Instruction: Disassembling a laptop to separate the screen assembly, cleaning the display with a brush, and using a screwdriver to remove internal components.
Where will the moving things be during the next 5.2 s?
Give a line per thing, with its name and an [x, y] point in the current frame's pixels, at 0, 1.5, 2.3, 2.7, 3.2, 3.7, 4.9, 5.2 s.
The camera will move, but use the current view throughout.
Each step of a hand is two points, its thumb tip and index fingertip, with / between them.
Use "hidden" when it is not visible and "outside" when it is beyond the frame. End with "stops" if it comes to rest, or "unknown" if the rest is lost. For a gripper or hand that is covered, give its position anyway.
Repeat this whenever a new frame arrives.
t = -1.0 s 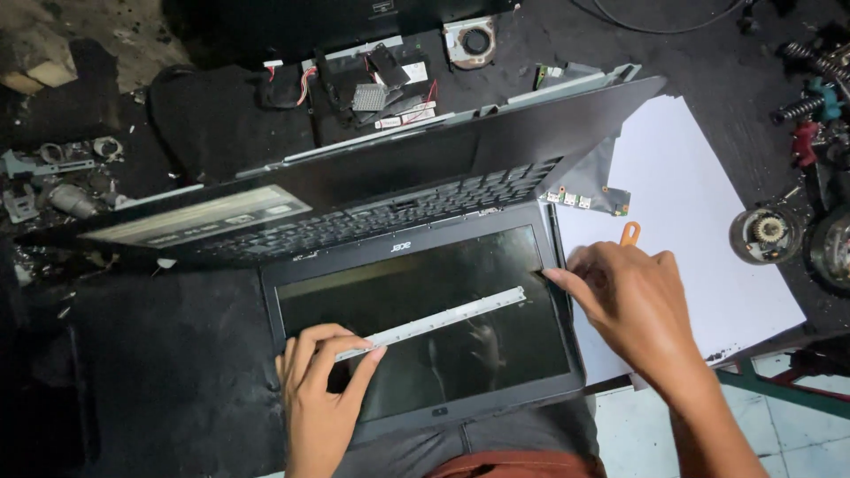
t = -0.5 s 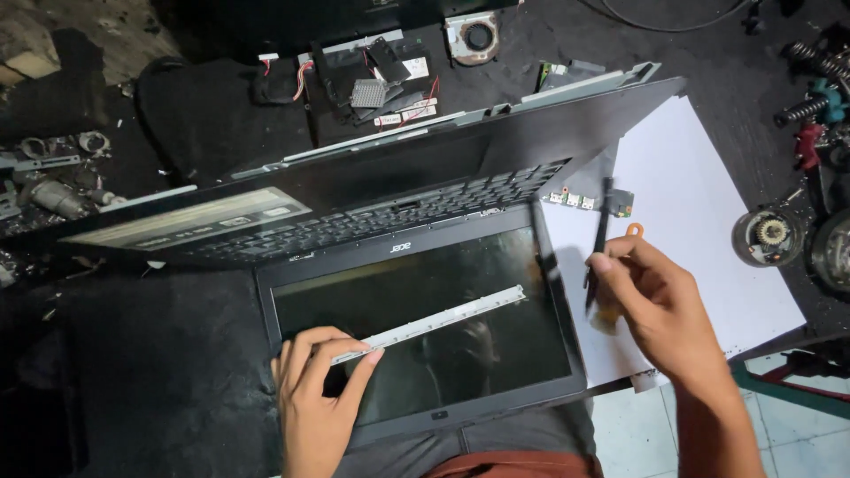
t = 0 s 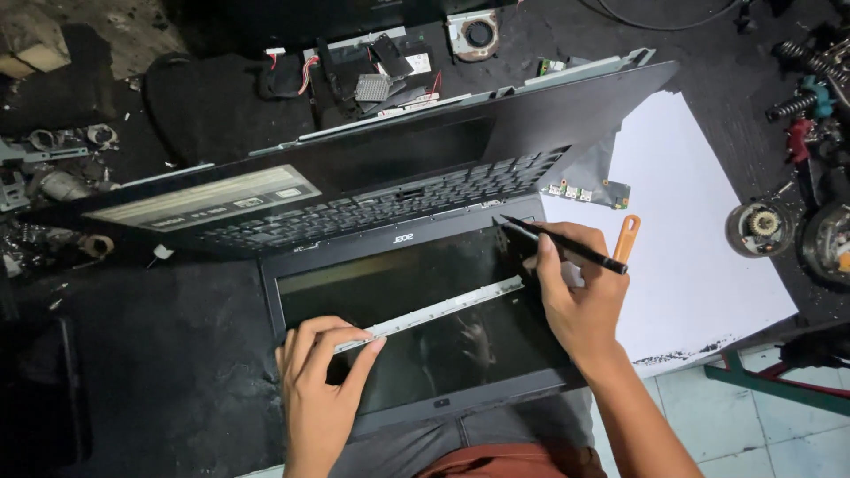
long silver hinge cover strip: [428, 313] [429, 314] [430, 313] [431, 314] [431, 314] [432, 314] [434, 320] [434, 338]
slim black screwdriver: [563, 243] [560, 241] [559, 245] [563, 255] [567, 256] [566, 260] [709, 298] [709, 298]
right hand: [547, 241]/[549, 230] [540, 235]/[538, 222] [538, 236]/[539, 231] [541, 237]/[536, 226] [539, 236]/[536, 222] [538, 237]/[536, 224] [642, 208]/[666, 184] [507, 337]/[503, 324]

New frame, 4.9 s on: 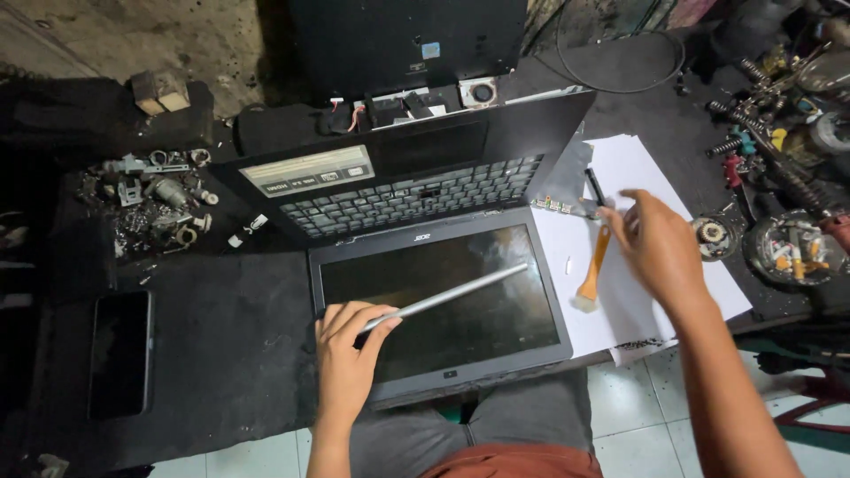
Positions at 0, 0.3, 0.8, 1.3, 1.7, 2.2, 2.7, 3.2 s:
long silver hinge cover strip: [444, 296] [443, 307] [427, 236] [410, 231] [412, 228] stops
left hand: [395, 322]/[397, 316] [398, 326]/[401, 317] [361, 310]/[330, 284] [350, 281]/[322, 258] [359, 271]/[332, 247] [363, 274]/[328, 247] [366, 276]/[333, 247] [365, 275]/[337, 250]
right hand: [607, 213]/[624, 195] [502, 308]/[498, 291] [488, 242]/[482, 243] [459, 229]/[457, 232] [463, 222]/[453, 226] [463, 220]/[454, 225] [451, 222]/[457, 231] [555, 181]/[567, 184]

